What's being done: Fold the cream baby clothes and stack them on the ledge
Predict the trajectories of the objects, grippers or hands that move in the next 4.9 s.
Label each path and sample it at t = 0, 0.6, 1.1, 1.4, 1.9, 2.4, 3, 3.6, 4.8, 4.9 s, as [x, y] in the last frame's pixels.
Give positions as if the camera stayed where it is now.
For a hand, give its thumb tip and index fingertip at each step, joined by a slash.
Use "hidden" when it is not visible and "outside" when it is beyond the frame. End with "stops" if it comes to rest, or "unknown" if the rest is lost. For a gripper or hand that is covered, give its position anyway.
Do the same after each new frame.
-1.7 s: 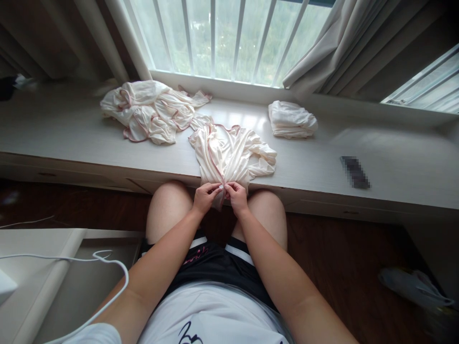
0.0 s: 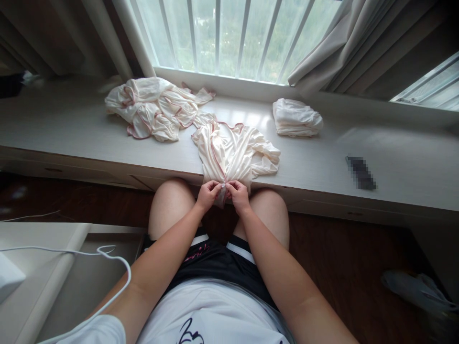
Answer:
left hand: [222, 185]/[222, 189] [224, 186]/[222, 190] [219, 183]/[221, 181] [221, 185]/[223, 180] [226, 186]/[227, 184] [227, 187]/[226, 185] [231, 196]/[229, 197] [222, 187]/[220, 188] [217, 179]/[216, 182] [215, 177]/[215, 182]
right hand: [226, 184]/[226, 186] [226, 185]/[226, 187] [229, 184]/[229, 176] [228, 184]/[229, 177] [235, 181]/[238, 176] [235, 185]/[234, 184] [227, 185]/[227, 176] [231, 183]/[231, 179] [236, 180]/[236, 181] [237, 179]/[237, 181]

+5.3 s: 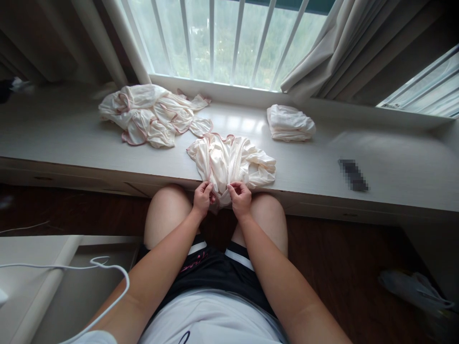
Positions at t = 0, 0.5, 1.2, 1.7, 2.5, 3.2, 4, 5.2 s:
left hand: [213, 184]/[213, 190] [217, 188]/[216, 189] [220, 189]/[221, 191] [220, 189]/[220, 191] [220, 189]/[221, 188] [221, 190]/[222, 187] [221, 191]/[222, 189] [217, 190]/[219, 187]
right hand: [230, 185]/[230, 187] [225, 187]/[225, 186] [223, 189]/[223, 187] [223, 190]/[221, 187] [224, 189]/[223, 187] [224, 188]/[223, 187] [223, 189]/[222, 188] [223, 192]/[219, 186]

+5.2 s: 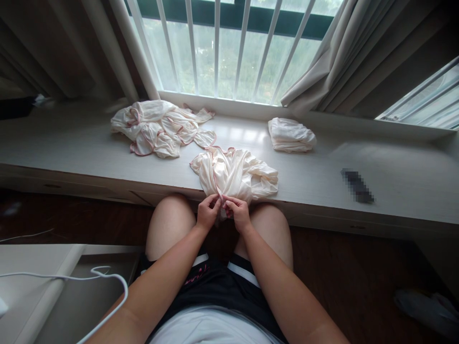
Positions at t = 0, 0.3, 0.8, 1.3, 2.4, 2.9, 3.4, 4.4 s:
right hand: [227, 202]/[222, 196] [227, 202]/[222, 196] [226, 202]/[221, 196] [226, 202]/[221, 196] [225, 200]/[224, 200] [226, 199]/[226, 200] [230, 199]/[232, 187] [232, 201]/[229, 190]

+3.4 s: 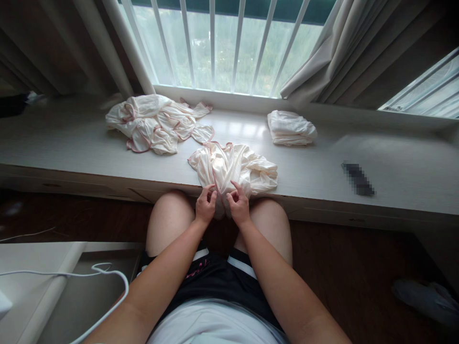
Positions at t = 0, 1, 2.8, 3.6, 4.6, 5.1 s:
cream baby garment with pink trim: [229, 171] [231, 175] [228, 190] [205, 198] [222, 168] [237, 158]
left hand: [216, 193]/[215, 186] [219, 198]/[218, 198] [235, 158]/[234, 161] [207, 154]/[210, 158] [214, 137]/[214, 132] [236, 123]/[234, 124]
right hand: [228, 194]/[231, 182] [230, 196]/[227, 186] [246, 163]/[248, 163] [205, 162]/[211, 152] [221, 135]/[219, 132] [239, 127]/[237, 123]

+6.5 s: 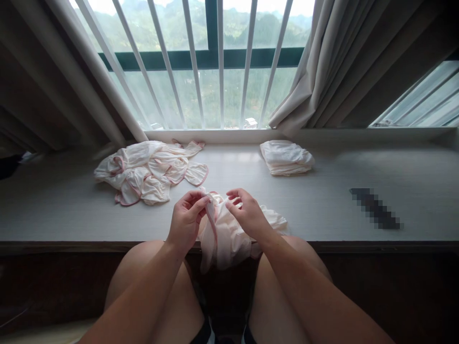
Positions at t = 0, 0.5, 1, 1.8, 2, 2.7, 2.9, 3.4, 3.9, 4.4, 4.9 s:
cream baby garment with pink trim: [229, 232] [239, 237] [236, 237] [232, 231] stops
left hand: [209, 199]/[206, 198] [212, 201]/[208, 199] [212, 200]/[208, 199] [216, 203]/[212, 202] [217, 204]/[213, 202] [212, 201]/[215, 200] [216, 204]/[216, 199] [217, 203]/[217, 201] [217, 202]/[221, 199] [216, 203]/[217, 200] [219, 207]/[219, 201]
right hand: [227, 203]/[226, 198] [215, 220]/[216, 222] [216, 226]/[218, 224] [219, 205]/[222, 203] [219, 206]/[220, 202] [219, 206]/[215, 201] [220, 204]/[216, 200] [216, 206]/[215, 204] [216, 205]/[217, 202] stops

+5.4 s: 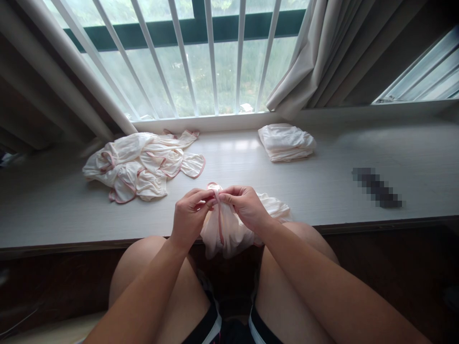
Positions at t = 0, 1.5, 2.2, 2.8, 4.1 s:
left hand: [219, 200]/[219, 194] [219, 200]/[220, 192] [220, 200]/[220, 190] [220, 201]/[224, 186] [217, 224]/[204, 229]
right hand: [219, 197]/[219, 196] [221, 197]/[218, 197] [223, 194]/[218, 198] [224, 195]/[220, 201] [234, 210]/[231, 209]

